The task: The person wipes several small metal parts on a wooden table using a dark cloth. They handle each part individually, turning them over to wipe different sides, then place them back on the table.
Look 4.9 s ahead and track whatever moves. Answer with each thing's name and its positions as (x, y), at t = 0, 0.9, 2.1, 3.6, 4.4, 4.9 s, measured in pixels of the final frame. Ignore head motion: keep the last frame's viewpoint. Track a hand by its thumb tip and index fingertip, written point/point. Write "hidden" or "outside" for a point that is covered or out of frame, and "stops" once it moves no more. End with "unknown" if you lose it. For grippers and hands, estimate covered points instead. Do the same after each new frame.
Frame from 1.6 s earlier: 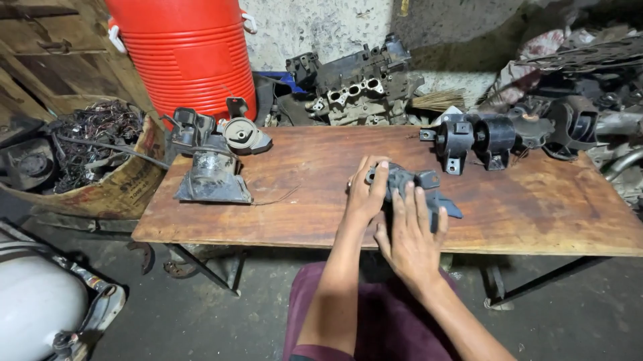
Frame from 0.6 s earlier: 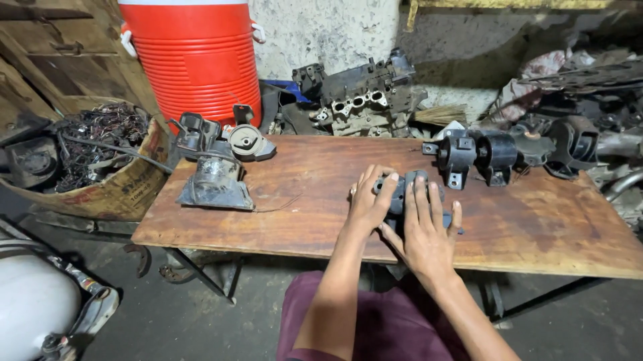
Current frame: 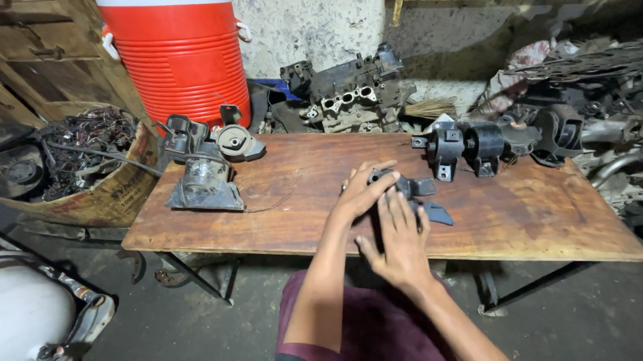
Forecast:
left hand: (400, 178)/(396, 163) (391, 178)/(392, 163) (396, 170)/(396, 160) (387, 161)/(389, 158) (387, 159)/(390, 157) (403, 187)/(388, 166)
right hand: (358, 239)/(380, 198) (389, 213)/(378, 201) (383, 208)/(370, 195) (414, 221)/(399, 205) (402, 228)/(402, 208) (423, 210)/(420, 198)

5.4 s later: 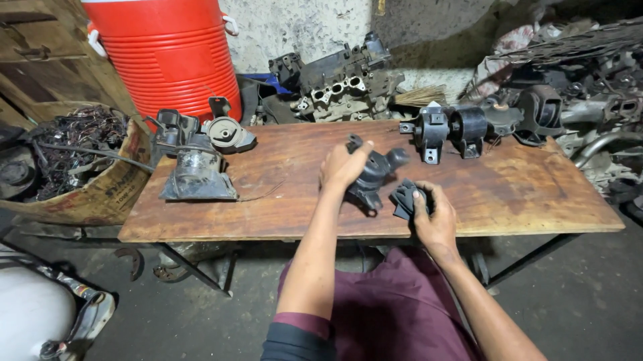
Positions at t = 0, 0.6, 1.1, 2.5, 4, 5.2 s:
dark grey cloth: (408, 200) (406, 202) (402, 203) (378, 206) (376, 208) (392, 238)
black domed engine mount: (372, 173) (346, 176) (350, 176) (352, 178) (353, 180) (386, 174)
left hand: (377, 147)/(365, 155) (326, 149)/(314, 164) (331, 150)/(329, 168) (336, 156)/(334, 172) (337, 156)/(336, 172) (367, 139)/(354, 166)
right hand: (417, 194)/(416, 182) (415, 197)/(415, 185) (415, 195)/(416, 184) (370, 210)/(384, 215) (365, 224)/(361, 221) (386, 204)/(403, 187)

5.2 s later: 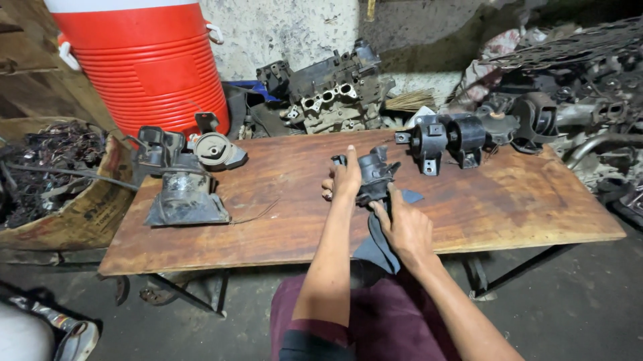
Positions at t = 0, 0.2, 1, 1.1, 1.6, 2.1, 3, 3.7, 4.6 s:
dark grey cloth: (380, 239) (381, 232) (368, 197) (369, 197) (374, 195) (372, 191) (366, 183) (355, 162) (349, 167)
black domed engine mount: (372, 175) (376, 168) (367, 138) (368, 138) (363, 134) (365, 129) (359, 125) stops
grey round mount with bracket: (214, 149) (214, 149) (214, 149) (214, 149) (214, 149) (214, 149) (214, 149) (214, 149) (223, 131)
left hand: (352, 142)/(341, 169) (357, 144)/(344, 163) (357, 150)/(347, 145) (358, 150)/(347, 144) (357, 153)/(344, 151) (355, 145)/(345, 141) (356, 143)/(341, 134) (276, 130)/(251, 116) (229, 106)/(206, 104)
right hand: (373, 205)/(388, 188) (374, 193)/(389, 182) (368, 159)/(381, 152) (368, 158)/(381, 151) (372, 158)/(376, 146) (365, 155)/(376, 144) (361, 157)/(381, 145) (344, 159)/(348, 148) (326, 180)/(328, 174)

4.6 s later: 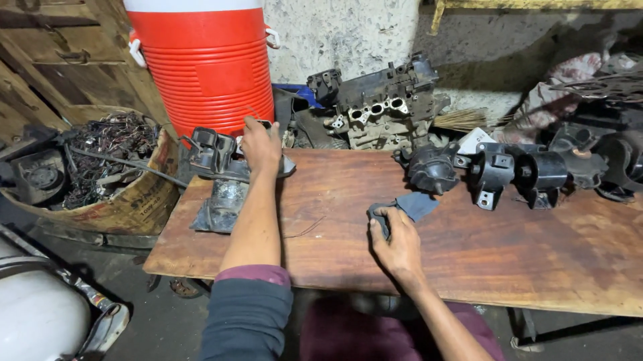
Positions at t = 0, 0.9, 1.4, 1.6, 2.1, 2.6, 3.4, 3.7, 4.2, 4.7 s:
dark grey cloth: (402, 211) (415, 231) (467, 236) (475, 248) (466, 250) (430, 226) (412, 236) (405, 235) (393, 227) (395, 259)
grey round mount with bracket: (269, 158) (374, 237) (391, 262) (394, 260) (408, 277) (416, 292) (437, 322) (420, 297) (404, 288) (407, 293)
left hand: (276, 126)/(252, 122) (381, 171)/(358, 175) (385, 185)/(370, 189) (378, 184)/(365, 193) (376, 186)/(380, 211) (373, 188)/(364, 212) (417, 198)/(371, 195) (403, 202)/(367, 187) (393, 198)/(371, 196) (398, 196)/(357, 191)
right hand: (374, 222)/(376, 214) (436, 226)/(452, 215) (495, 229)/(501, 213) (498, 240)/(501, 228) (493, 230)/(493, 229) (452, 216)/(453, 208) (410, 241)/(412, 212) (410, 245)/(402, 218) (357, 262)/(383, 204) (364, 292)/(390, 230)

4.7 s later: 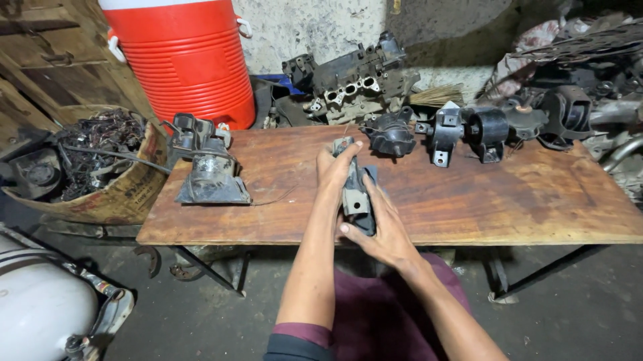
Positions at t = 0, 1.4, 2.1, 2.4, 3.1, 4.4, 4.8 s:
dark grey cloth: (369, 199) (371, 196) (373, 196) (370, 199) (377, 206) (391, 203) (357, 177)
grey round mount with bracket: (355, 187) (355, 186) (354, 187) (352, 185) (351, 181) (338, 185) (341, 177)
left hand: (367, 143)/(335, 148) (369, 147)/(351, 150) (369, 146)/(351, 150) (368, 147)/(352, 148) (342, 142)/(332, 146) (356, 141)/(358, 137) (361, 146)/(364, 140)
right hand: (342, 229)/(363, 175) (335, 232)/(369, 176) (340, 232)/(374, 175) (355, 224)/(369, 202) (375, 215)/(379, 207) (392, 200)/(399, 186) (352, 185)/(354, 158)

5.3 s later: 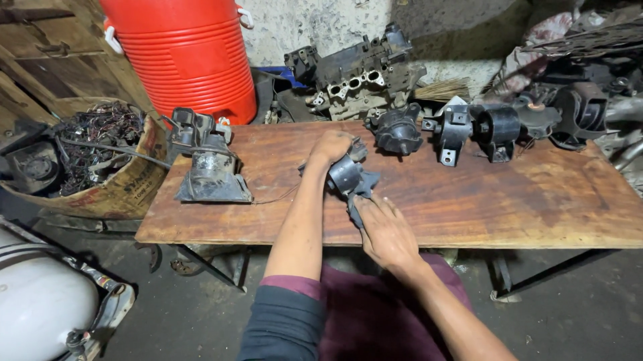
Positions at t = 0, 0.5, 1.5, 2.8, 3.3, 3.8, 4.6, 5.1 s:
dark grey cloth: (362, 198) (381, 200) (360, 184) (368, 188) (368, 202) (362, 207) (406, 204) (363, 192)
left hand: (353, 140)/(356, 138) (371, 141)/(369, 151) (359, 120)/(371, 152) (364, 119)/(366, 140) (367, 122)/(365, 142) (361, 127)/(367, 151) (367, 137)/(365, 156) (371, 138)/(370, 156)
right hand: (363, 228)/(355, 201) (378, 207)/(381, 190) (351, 211)/(357, 171) (352, 207)/(364, 188) (358, 206)/(365, 188) (346, 212)/(359, 196) (403, 207)/(423, 179) (362, 219)/(365, 191)

